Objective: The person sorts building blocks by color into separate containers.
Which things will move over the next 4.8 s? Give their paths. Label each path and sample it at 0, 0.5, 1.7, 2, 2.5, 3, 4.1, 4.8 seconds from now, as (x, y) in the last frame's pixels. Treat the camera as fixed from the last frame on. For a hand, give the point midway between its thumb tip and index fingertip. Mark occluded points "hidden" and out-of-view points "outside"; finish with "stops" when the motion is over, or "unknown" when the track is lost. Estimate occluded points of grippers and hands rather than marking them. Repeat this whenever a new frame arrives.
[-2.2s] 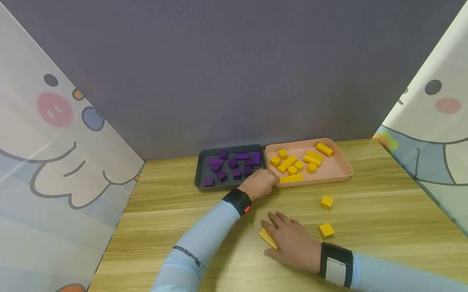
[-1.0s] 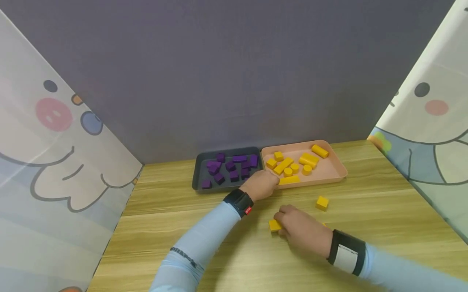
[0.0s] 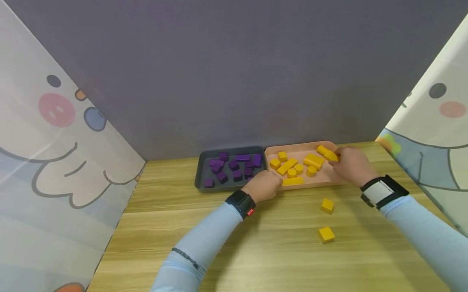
long yellow rectangular block: (332, 157) (331, 162) (330, 165) (331, 166) stops
small yellow cube: (328, 206) (328, 206) (328, 206) (328, 206) (328, 206) (328, 206) (311, 209) (301, 194)
right hand: (337, 162) (335, 167) (339, 169) (334, 170) (307, 198) (311, 210) (310, 216) (302, 197)

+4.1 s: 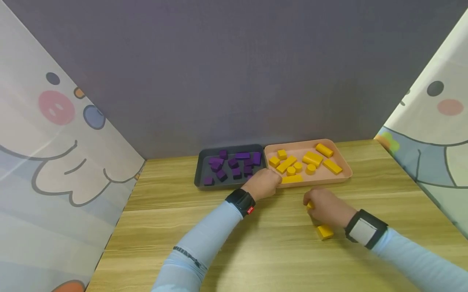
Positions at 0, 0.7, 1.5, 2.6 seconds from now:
small yellow cube: (310, 206) (301, 192) (298, 149) hidden
right hand: (309, 213) (301, 195) (300, 154) unknown

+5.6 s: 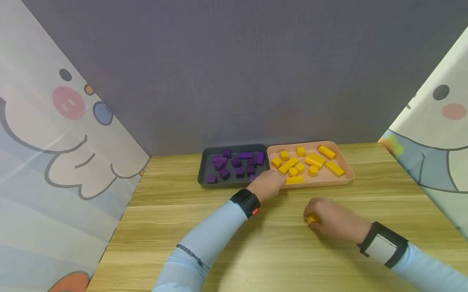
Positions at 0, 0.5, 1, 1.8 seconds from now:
flat yellow square block: (312, 220) (308, 202) (316, 175) hidden
right hand: (311, 228) (306, 209) (315, 179) unknown

